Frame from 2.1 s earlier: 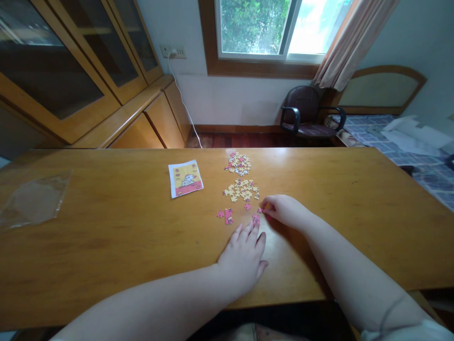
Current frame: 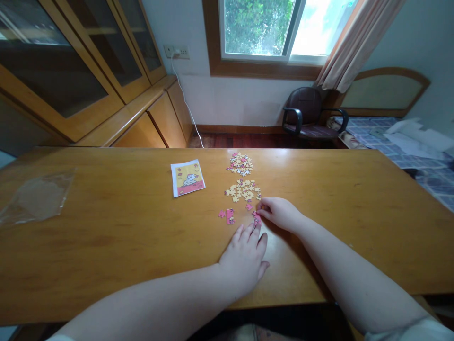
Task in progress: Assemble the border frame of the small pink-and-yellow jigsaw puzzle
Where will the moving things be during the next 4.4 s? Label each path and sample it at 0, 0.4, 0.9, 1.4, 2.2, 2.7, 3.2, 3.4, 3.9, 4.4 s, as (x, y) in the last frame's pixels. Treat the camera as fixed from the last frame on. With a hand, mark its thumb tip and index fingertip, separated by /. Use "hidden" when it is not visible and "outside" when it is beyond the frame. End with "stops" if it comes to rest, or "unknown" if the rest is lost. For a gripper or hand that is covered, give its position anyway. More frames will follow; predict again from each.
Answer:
pink puzzle edge piece: (249, 206) (249, 206) (249, 206) (249, 206) (249, 207) (248, 217) stops
left hand: (271, 263)/(266, 235) (271, 263)/(266, 235) (271, 263)/(266, 235) (270, 262)/(266, 235) (248, 218)/(249, 203) (248, 218)/(246, 219) (245, 215)/(243, 213) (245, 214)/(244, 213) (245, 216)/(242, 217) (246, 217)/(244, 217)
right hand: (259, 212)/(259, 212) (265, 209)/(256, 210) (265, 213)/(256, 216) (265, 211)/(257, 213) (266, 205)/(262, 207) (265, 205)/(262, 207) (261, 222)/(255, 215) (263, 229)/(253, 215) (258, 218)/(255, 208) (258, 218)/(255, 209)

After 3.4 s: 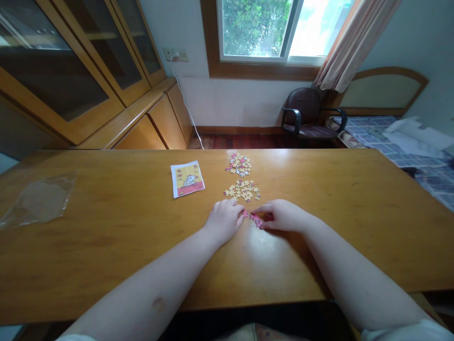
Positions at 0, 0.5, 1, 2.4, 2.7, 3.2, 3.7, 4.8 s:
left hand: (244, 214)/(243, 213) (245, 216)/(241, 217) (245, 217)/(243, 217) (249, 218)/(246, 217) (249, 218)/(246, 217) (250, 218)/(249, 216) (249, 218)/(248, 220) (253, 238)/(251, 223)
right hand: (262, 228)/(252, 215) (257, 218)/(254, 208) stops

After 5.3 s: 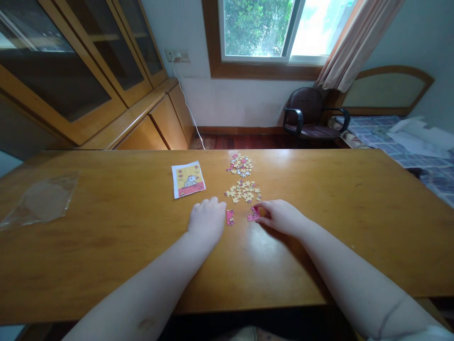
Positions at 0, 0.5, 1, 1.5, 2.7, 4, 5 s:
pink puzzle edge piece: (227, 213) (231, 211) (236, 209) (245, 213) (237, 221) stops
left hand: (220, 213)/(220, 214) (221, 215)/(221, 215) (237, 207)/(238, 206) (246, 211)/(242, 211) (228, 220)/(225, 209) stops
right hand: (256, 219)/(255, 209) (256, 219)/(255, 210) (253, 217)/(254, 210) (249, 217)/(250, 211) (240, 224)/(242, 222) (240, 224)/(241, 222) (240, 231)/(235, 227)

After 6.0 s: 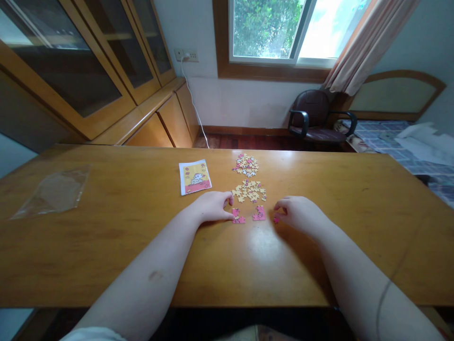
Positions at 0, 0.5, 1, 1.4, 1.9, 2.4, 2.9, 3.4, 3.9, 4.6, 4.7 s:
pink puzzle edge piece: (277, 220) (276, 217) (277, 216) (277, 215) (276, 214) (275, 214) (255, 216) (249, 217) stops
right hand: (278, 212)/(276, 213) (280, 216)/(274, 218) (280, 216)/(276, 218) (279, 217)/(277, 218) (279, 217)/(277, 217) (279, 217)/(276, 218) (260, 214)/(255, 214) (250, 219)/(249, 219) (250, 219)/(249, 220) (256, 215)/(253, 214) (257, 214)/(256, 213)

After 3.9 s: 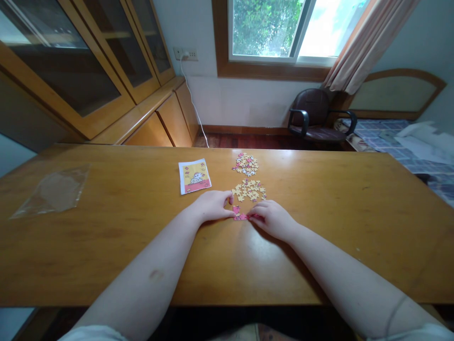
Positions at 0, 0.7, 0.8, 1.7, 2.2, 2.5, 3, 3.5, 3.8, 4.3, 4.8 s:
left hand: (236, 216)/(230, 205) (235, 215)/(231, 205) (235, 214)/(232, 205) (245, 221)/(245, 219) (244, 220)/(245, 220) (245, 219)/(247, 220) (243, 219)/(243, 224) (245, 221)/(244, 223) (243, 215)/(240, 218) (236, 220)/(235, 206) (237, 223)/(235, 214)
right hand: (249, 218)/(248, 219) (255, 214)/(253, 213) (257, 213)/(255, 212) (256, 220)/(254, 220) (255, 220)/(254, 221) (255, 220)/(254, 221) (254, 221)/(252, 222) (254, 222)/(254, 223) (256, 218)/(254, 219) (263, 218)/(261, 208) (264, 223)/(262, 214)

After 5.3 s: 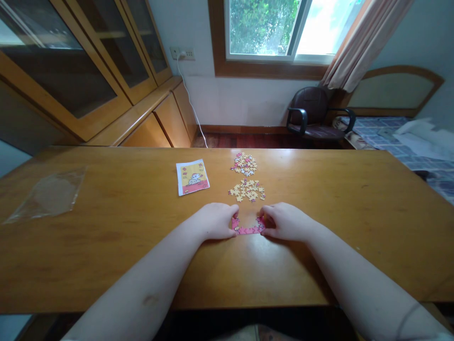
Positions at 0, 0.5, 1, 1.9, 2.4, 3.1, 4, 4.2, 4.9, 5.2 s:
yellow puzzle piece: hidden hidden hidden hidden hidden (251, 195) (255, 202) stops
left hand: (236, 234)/(235, 220) (237, 238)/(235, 223) (229, 196)/(232, 196) (227, 200)/(234, 199) (230, 199)/(229, 199) stops
right hand: (263, 232)/(260, 219) (264, 236)/(261, 224) (263, 210)/(256, 207) (257, 213)/(251, 204) (261, 206)/(255, 199) (258, 204)/(252, 198) (258, 204)/(257, 203) (259, 203)/(258, 202) (260, 204)/(261, 204) (256, 208)/(260, 206)

